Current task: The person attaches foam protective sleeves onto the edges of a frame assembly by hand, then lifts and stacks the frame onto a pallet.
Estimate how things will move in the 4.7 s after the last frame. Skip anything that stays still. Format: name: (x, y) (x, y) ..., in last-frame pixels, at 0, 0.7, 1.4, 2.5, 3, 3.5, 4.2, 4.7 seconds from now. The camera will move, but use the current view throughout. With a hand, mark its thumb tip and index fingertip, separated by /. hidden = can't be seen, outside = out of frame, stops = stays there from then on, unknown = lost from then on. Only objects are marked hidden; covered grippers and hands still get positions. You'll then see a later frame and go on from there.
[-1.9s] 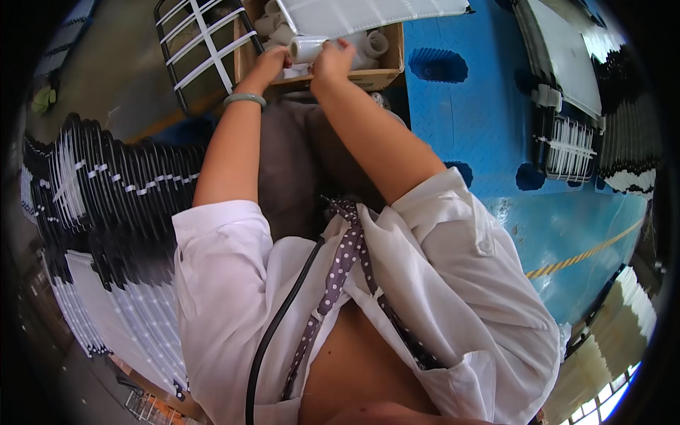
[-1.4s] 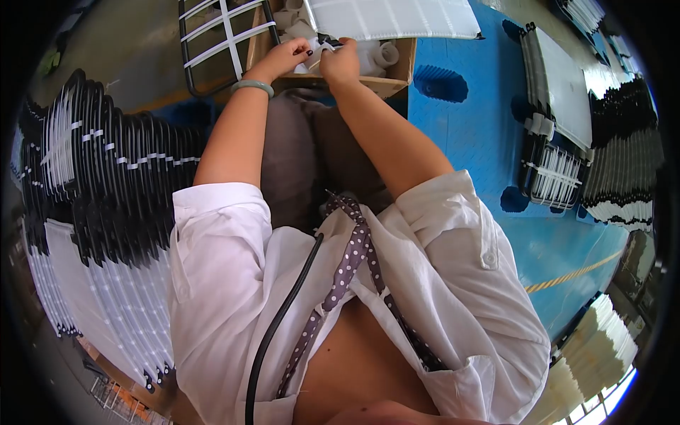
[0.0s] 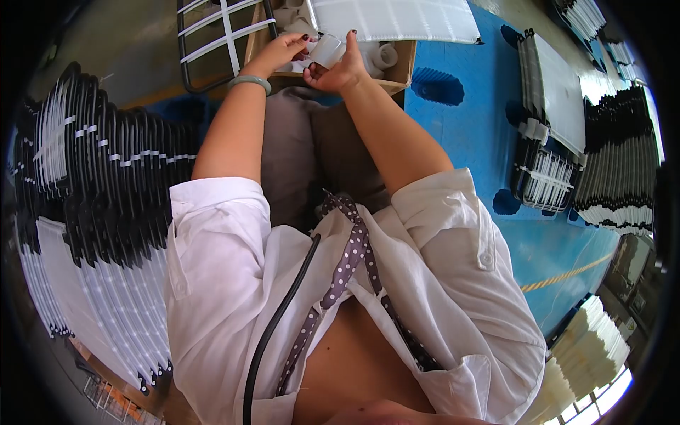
roll of clear wrapping film: (326, 51) (322, 51) (320, 44) (313, 61) (307, 67) (310, 71) (312, 71) (302, 70)
left hand: (306, 42)/(312, 41) (304, 40)/(302, 43) (309, 50)/(303, 51) (296, 41)/(298, 41) (299, 39)/(298, 39) (300, 41)/(298, 39) (292, 38)/(297, 31) (298, 34)/(298, 30)
right hand: (345, 35)/(317, 47) (333, 38)/(324, 44) (332, 29)/(324, 31) (339, 46)/(311, 46) (317, 49)/(310, 55) (324, 51)/(322, 64) (316, 45)/(322, 52) (305, 47)/(310, 57)

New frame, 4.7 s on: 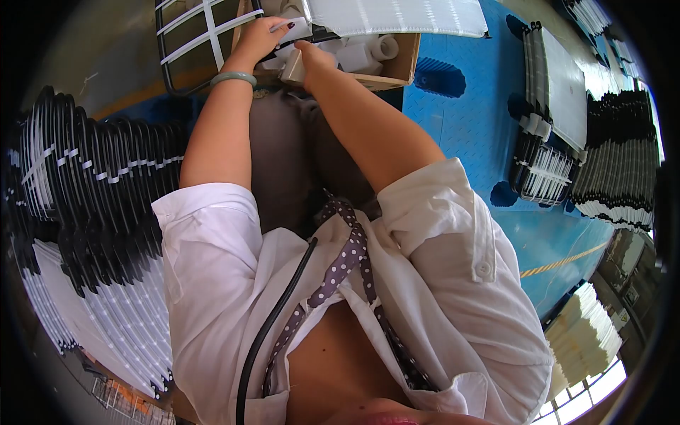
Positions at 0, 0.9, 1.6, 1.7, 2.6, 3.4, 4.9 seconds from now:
roll of clear wrapping film: (293, 67) (287, 59) (295, 55) (294, 54) (296, 48) (292, 34) (293, 34)
left hand: (288, 28)/(287, 22) (288, 30)/(288, 23) (292, 39)/(291, 36) (296, 42)/(296, 36) (297, 42)/(290, 39) (283, 25)/(291, 29) (291, 29)/(286, 34)
right hand: (296, 43)/(302, 52) (296, 65)/(302, 55) (303, 62)/(307, 56) (302, 61)/(305, 56) (308, 61)/(303, 56) (305, 22)/(298, 20) (306, 44)/(309, 27)

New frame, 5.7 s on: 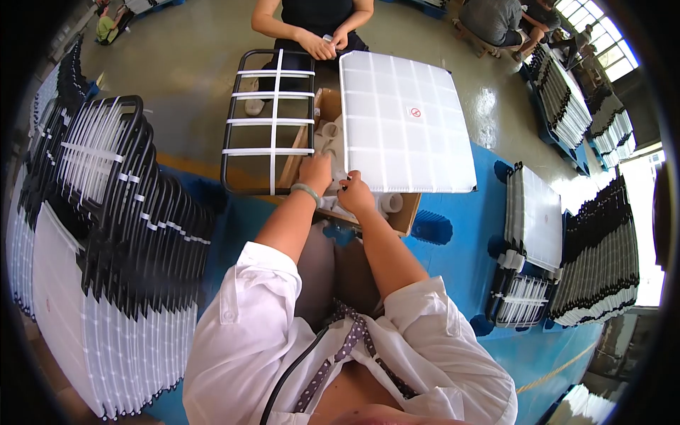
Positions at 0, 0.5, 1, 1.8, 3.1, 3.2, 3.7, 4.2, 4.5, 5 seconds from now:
roll of clear wrapping film: (334, 173) (338, 183) (357, 203) (339, 205) (337, 209) (336, 209) (335, 209) (337, 209) (334, 203) (334, 196)
left hand: (326, 168)/(324, 165) (332, 176)/(333, 178) (340, 180)/(340, 172) (331, 178)/(326, 178) (338, 180)/(336, 178) (337, 180)/(337, 178) (320, 196)/(336, 184) (321, 194)/(334, 184) (323, 189)/(335, 183) (320, 187)/(332, 182)
right hand: (344, 191)/(349, 176) (345, 191)/(350, 176) (373, 193)/(359, 189) (349, 184)/(350, 192) (347, 197)/(349, 202) (348, 197)/(350, 202) (338, 196)/(341, 201) (337, 204)/(340, 201) (332, 206)/(340, 190) (329, 200)/(339, 187)

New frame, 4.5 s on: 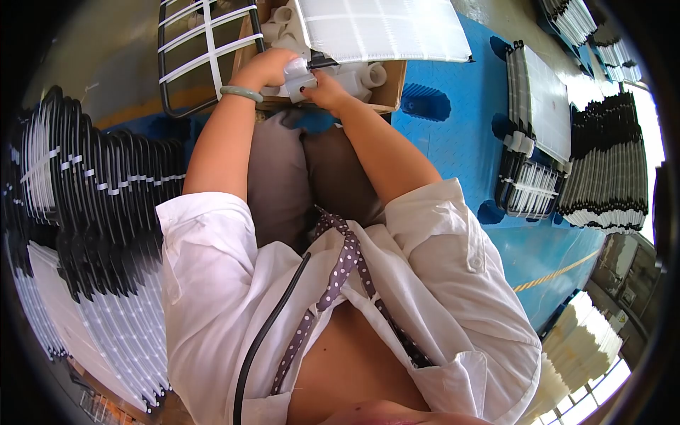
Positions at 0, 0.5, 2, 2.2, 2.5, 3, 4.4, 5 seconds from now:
roll of clear wrapping film: (301, 88) (299, 80) (312, 83) (312, 84) (313, 70) (308, 72) (324, 92) (316, 95)
white foam protective sleeve: (295, 69) (295, 66) (309, 62) (310, 61) (309, 54) (306, 53) (312, 74) (313, 66)
left hand: (281, 75)/(295, 64) (276, 73)/(291, 64) (297, 69)/(298, 66) (304, 71)/(301, 72) (302, 69)/(302, 67) (298, 65)/(294, 44) (298, 92)/(300, 80) (308, 100)/(307, 82)
right hand: (299, 92)/(305, 72) (295, 86)/(305, 70) (331, 52)/(309, 43) (333, 54)/(311, 45) (331, 54)/(312, 47) (327, 47)/(304, 39) (346, 59)/(311, 56) (327, 74)/(317, 68)

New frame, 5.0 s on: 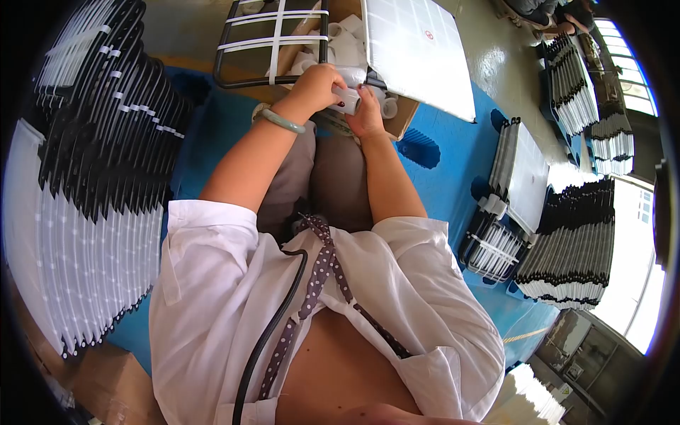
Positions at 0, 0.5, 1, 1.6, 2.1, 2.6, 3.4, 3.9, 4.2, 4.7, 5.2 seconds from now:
roll of clear wrapping film: (345, 100) (352, 103) (357, 104) (352, 98) hidden hidden (360, 55) (365, 64) (357, 79) (347, 93) (338, 102)
left hand: (338, 101)/(344, 86) (335, 103)/(358, 64) (342, 103)/(360, 76) (357, 86)/(358, 62) (358, 80)/(358, 59) (356, 71)/(356, 57) (348, 77)/(342, 34) (368, 72)/(375, 43) (355, 90)/(369, 68) (335, 103)/(349, 80) (340, 100)/(346, 80)
right hand: (361, 86)/(353, 80) (368, 86)/(356, 82) (352, 99)/(359, 85) (359, 92)/(363, 88) (358, 76)/(351, 65) (352, 67)/(350, 57) (359, 66)/(345, 54) (360, 75)/(350, 62) (360, 83)/(350, 72) (364, 95)/(350, 92) (345, 93)/(344, 98)

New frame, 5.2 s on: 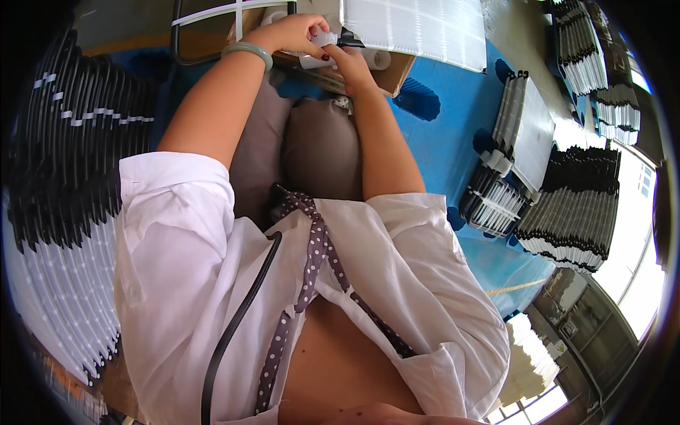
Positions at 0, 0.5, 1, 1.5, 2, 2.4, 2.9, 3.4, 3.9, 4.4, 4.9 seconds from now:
roll of clear wrapping film: (317, 58) (322, 64) (335, 64) (341, 59) (405, 141) (398, 230) (355, 214) (368, 213) (360, 207) (365, 201) (375, 199)
white foam protective sleeve: (325, 39) (326, 39) (338, 27) (338, 18) (325, 36) (316, 36) stops
left hand: (318, 57)/(325, 32) (322, 47)/(318, 32) (341, 36)/(331, 25) (345, 26)/(331, 16) (310, 52)/(311, 35) (346, 124)/(354, 92) (285, 192)/(274, 150) (295, 184)/(282, 139) (285, 181)/(291, 150) (291, 176)/(296, 148) (172, 211)/(182, 203)
right hand: (324, 47)/(325, 52) (318, 54)/(325, 55) (330, 44)/(335, 48) (334, 45)/(355, 45) (418, 127)/(414, 124) (404, 226)/(410, 226) (350, 218)/(354, 221) (358, 222)/(369, 214) (351, 218)/(361, 207) (365, 208)/(370, 202) (378, 202)/(382, 197)

